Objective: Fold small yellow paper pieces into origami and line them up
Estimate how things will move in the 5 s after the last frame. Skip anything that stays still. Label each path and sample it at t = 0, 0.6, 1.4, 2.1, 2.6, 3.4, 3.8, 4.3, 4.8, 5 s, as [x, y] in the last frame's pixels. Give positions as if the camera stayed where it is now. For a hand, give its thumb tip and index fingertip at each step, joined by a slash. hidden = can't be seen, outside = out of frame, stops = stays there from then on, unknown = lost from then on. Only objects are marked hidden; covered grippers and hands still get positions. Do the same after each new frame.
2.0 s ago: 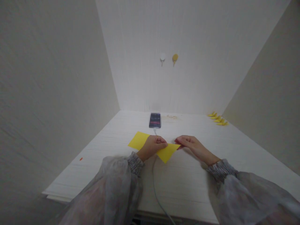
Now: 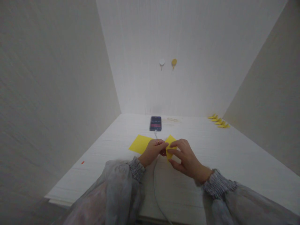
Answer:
yellow origami paper: [171, 145] [172, 154] [173, 147] [176, 143] [170, 149] [168, 153] [169, 153] [169, 153] [168, 154] [168, 156]
left hand: [169, 143]/[168, 150] [170, 149]/[167, 155] [169, 145]/[167, 150] [170, 148]/[169, 149] [167, 145]/[167, 147] [167, 145]/[168, 149] [168, 145]/[170, 148] [168, 144]/[170, 149] [169, 145]/[168, 147] [169, 147]/[169, 149]
right hand: [170, 157]/[168, 151] [175, 144]/[172, 143] [170, 151]/[167, 152] [172, 146]/[170, 149] [174, 146]/[171, 146] [173, 148]/[168, 146] [175, 150]/[170, 146] [175, 150]/[169, 148] [175, 148]/[169, 146] [171, 148]/[167, 151]

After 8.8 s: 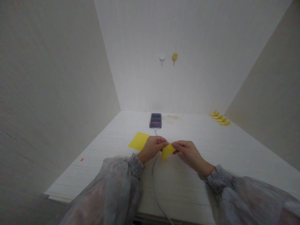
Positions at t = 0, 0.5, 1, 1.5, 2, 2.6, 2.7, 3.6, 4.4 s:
yellow origami paper: [168, 151] [167, 150] [167, 150] [166, 147] [166, 147] [168, 154] [168, 154] [164, 146] [170, 146]
left hand: [169, 143]/[168, 144] [167, 142]/[166, 143] [167, 143]/[166, 144] [166, 141]/[165, 141] [166, 140]/[165, 141] [170, 145]/[169, 147] [170, 146]/[169, 147] [163, 140]/[162, 142] [167, 140]/[166, 144]
right hand: [172, 144]/[169, 148] [174, 142]/[172, 146] [174, 144]/[171, 149] [175, 144]/[173, 144] [175, 142]/[174, 146] [171, 146]/[169, 148] [171, 147]/[169, 150] [180, 141]/[180, 146] [171, 144]/[170, 147]

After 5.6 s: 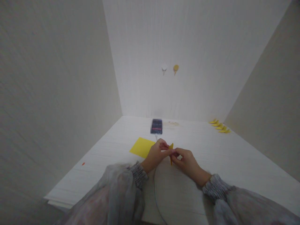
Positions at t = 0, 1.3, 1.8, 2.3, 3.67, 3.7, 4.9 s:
yellow origami paper: [171, 152] [175, 152] [175, 158] [174, 157] [173, 150] [173, 149] [171, 157]
left hand: [173, 151]/[168, 146] [175, 156]/[175, 148] [172, 148]/[173, 151] [171, 149]/[172, 150] [168, 145]/[171, 149] [168, 145]/[172, 150] [171, 151]/[172, 151]
right hand: [171, 155]/[173, 159] [176, 152]/[172, 148] [178, 156]/[172, 152] [178, 156]/[174, 150] [177, 150]/[174, 152] [177, 150]/[174, 152] [175, 149]/[173, 149]

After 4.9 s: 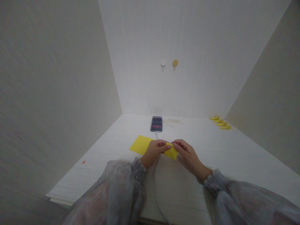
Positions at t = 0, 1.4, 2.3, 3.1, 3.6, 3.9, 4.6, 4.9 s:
yellow origami paper: [171, 152] [170, 153] [171, 158] [167, 152] [169, 156] [170, 156] [173, 153] [174, 154]
left hand: [171, 146]/[172, 147] [169, 143]/[170, 146] [170, 145]/[170, 150] [164, 140]/[165, 145] [169, 144]/[169, 148] [170, 146]/[169, 149] [172, 156]/[171, 149] [171, 155]/[170, 146]
right hand: [175, 145]/[173, 145] [173, 147]/[172, 150] [171, 148]/[171, 152] [171, 149]/[173, 153] [170, 148]/[171, 152] [171, 148]/[172, 153] [173, 146]/[175, 151] [174, 147]/[175, 151]

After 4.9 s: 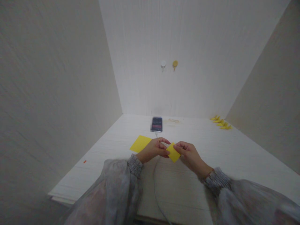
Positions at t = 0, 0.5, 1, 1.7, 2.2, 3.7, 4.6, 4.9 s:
yellow origami paper: [173, 153] [169, 146] [168, 145] [172, 147] [172, 146] [170, 142] stops
left hand: [171, 154]/[170, 145] [170, 148]/[166, 140] [165, 140]/[163, 137] [170, 153]/[170, 146] [170, 149]/[169, 147] [170, 147]/[165, 145] [169, 142]/[165, 143] [168, 141]/[164, 143]
right hand: [174, 146]/[175, 150] [169, 150]/[172, 152] [173, 148]/[173, 143] [178, 147]/[177, 146] [177, 147]/[176, 146] [174, 148]/[175, 147] [175, 146]/[177, 147] [175, 146]/[178, 144]

